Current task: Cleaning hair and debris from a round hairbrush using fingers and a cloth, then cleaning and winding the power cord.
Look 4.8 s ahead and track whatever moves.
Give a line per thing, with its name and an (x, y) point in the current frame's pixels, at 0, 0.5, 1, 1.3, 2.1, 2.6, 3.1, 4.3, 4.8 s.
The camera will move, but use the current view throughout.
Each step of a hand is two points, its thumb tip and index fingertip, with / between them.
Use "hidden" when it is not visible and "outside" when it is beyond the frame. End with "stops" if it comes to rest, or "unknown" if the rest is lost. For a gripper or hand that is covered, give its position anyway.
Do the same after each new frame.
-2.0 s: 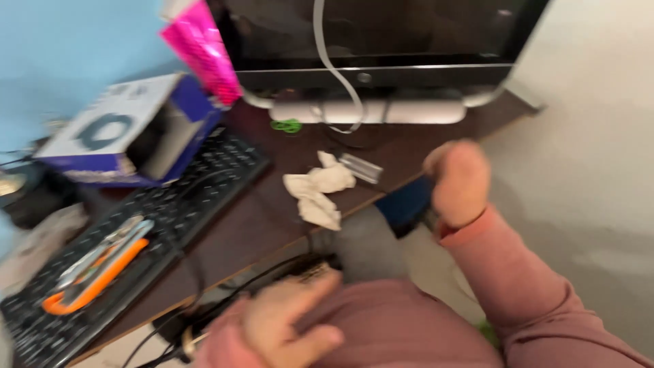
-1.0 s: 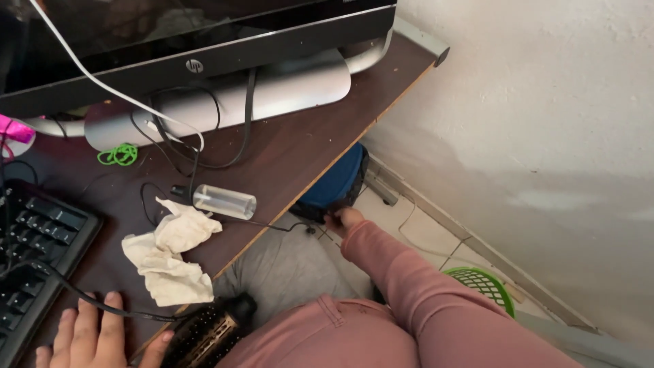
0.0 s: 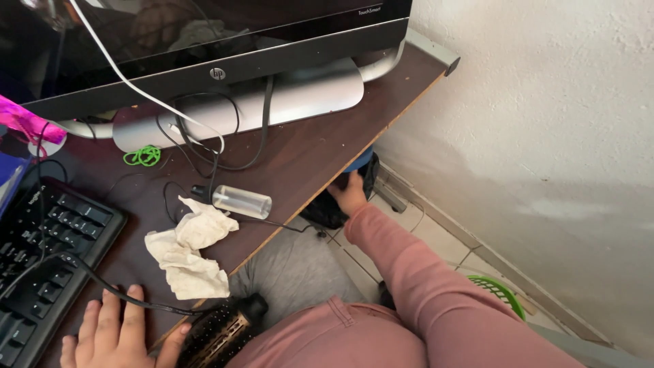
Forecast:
black and gold round hair dryer brush: (222, 335) (222, 335) (222, 335) (222, 335) (191, 367) outside outside (115, 364) outside
blue trash bin lid: (357, 162) (356, 164) (315, 208) stops
left hand: (188, 324)/(134, 287) (186, 322)/(131, 285) (166, 341)/(111, 298) outside outside outside outside outside outside
right hand: (331, 184)/(359, 164) (336, 179)/(338, 176) (344, 220)/(344, 208) (277, 318)/(269, 300) outside/(169, 341) outside outside outside outside

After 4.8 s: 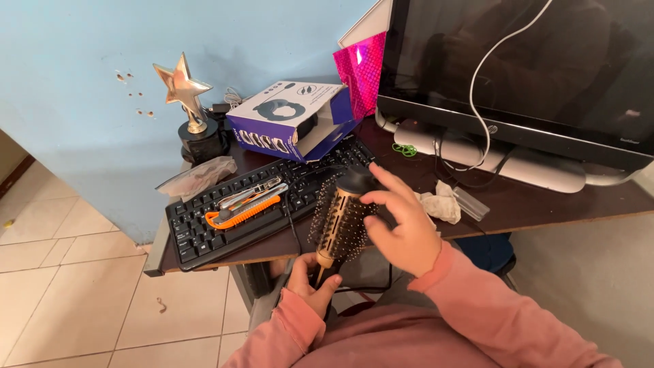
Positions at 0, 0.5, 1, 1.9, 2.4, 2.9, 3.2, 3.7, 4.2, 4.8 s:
black and gold round hair dryer brush: (327, 258) (329, 254) (319, 256) (326, 267) (314, 262) (312, 269) (298, 268) (210, 288) (148, 341) (264, 331)
thick black power cord: (295, 235) (295, 235) (295, 235) (295, 235) hidden hidden hidden (299, 248) (305, 256) (313, 253)
left hand: (336, 278)/(322, 260) (343, 280)/(327, 265) (331, 270)/(317, 268) (331, 278)/(322, 261) (314, 326)/(310, 281) (306, 329)/(303, 287) (298, 314)/(295, 284) (226, 301)/(246, 274) (156, 365)/(198, 308) outside/(301, 367)
right hand: (368, 217)/(361, 203) (362, 228)/(357, 228) (349, 256)/(344, 235) (349, 253)/(360, 211) (338, 302)/(321, 270) (346, 265)/(357, 205) (338, 290)/(335, 237) (329, 336)/(308, 316) (345, 306)/(335, 298) (331, 339)/(324, 324)

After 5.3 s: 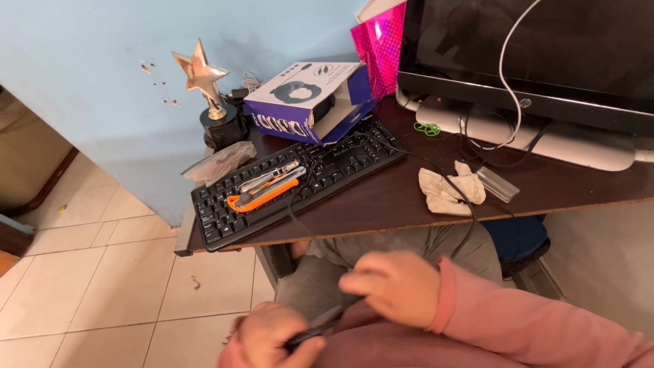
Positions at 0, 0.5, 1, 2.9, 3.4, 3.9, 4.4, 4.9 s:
black and gold round hair dryer brush: (270, 323) (265, 330) (260, 337) (260, 337) (260, 337) (260, 337) (260, 337) hidden
blue and white headset box: (308, 101) (308, 101) (318, 105) (324, 108) stops
thick black power cord: (327, 320) (394, 248) (427, 333) (194, 259) (366, 162) (392, 296) (370, 251) (360, 261)
left hand: (314, 338)/(291, 334) (276, 352)/(269, 339) (237, 334)/(234, 313) unknown
right hand: (373, 284)/(353, 281) (436, 147)/(444, 124) (463, 203)/(428, 170) (603, 270)/(595, 219) (482, 235)/(469, 204) (374, 280)/(346, 241) (386, 332)/(356, 320) (366, 319)/(356, 327)

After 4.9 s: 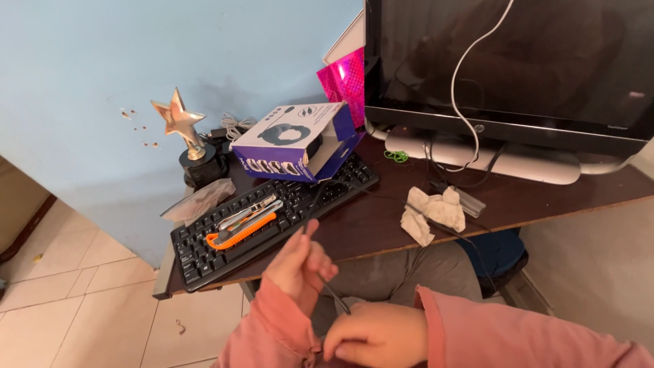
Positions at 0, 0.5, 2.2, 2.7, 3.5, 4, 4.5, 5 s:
thick black power cord: (329, 289) (343, 282) (279, 180) (313, 214) (369, 270) (361, 291) (369, 297) (373, 295)
left hand: (302, 238)/(316, 224) (359, 348)/(365, 355) (297, 225)/(282, 236) unknown
right hand: (337, 346)/(329, 356) (360, 289)/(365, 301) unknown

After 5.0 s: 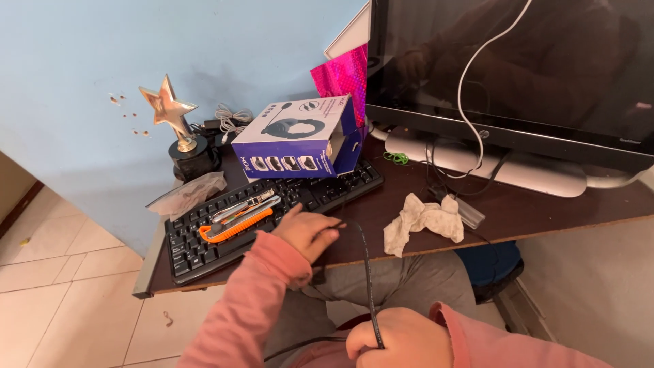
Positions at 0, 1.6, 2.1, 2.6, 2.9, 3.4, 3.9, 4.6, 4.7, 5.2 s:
crumpled white cloth: (421, 221) (421, 221) (421, 221) (421, 221) (421, 221) (421, 221) (410, 221) (376, 298) (355, 338) (360, 336)
thick black power cord: (371, 302) (321, 274) (406, 343) (450, 328) (443, 358) (407, 286) (390, 295) (334, 329) (316, 337) (333, 345)
left hand: (332, 230)/(338, 223) (292, 349)/(280, 305) (305, 366)/(310, 346) outside (368, 339)/(377, 333) (360, 308)/(363, 299) (351, 337)/(364, 315) (321, 346)/(315, 339) (323, 343)/(321, 334) (333, 353)/(325, 340)
right hand: outside (430, 297)/(424, 302) unknown

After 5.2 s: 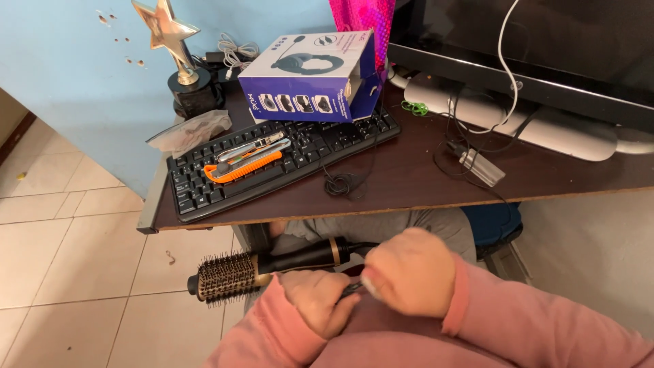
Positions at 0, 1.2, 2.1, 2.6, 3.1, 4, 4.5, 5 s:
crumpled white cloth: (370, 283) (510, 225) (390, 305) (446, 221) (497, 206) (391, 301) (396, 258) (421, 256)
thick black power cord: (353, 289) (379, 266) (361, 307) (342, 272) (371, 261) (370, 289) (351, 285) (325, 298)
left hand: (353, 296)/(344, 284) (218, 319)/(220, 314) (337, 332)/(363, 295) unknown
right hand: (371, 265)/(385, 273) (515, 203)/(529, 225) (391, 293)/(406, 285) (452, 205)/(453, 206) (513, 177)/(505, 204) (389, 280)/(403, 294) (389, 266)/(407, 252) (408, 246)/(440, 251)

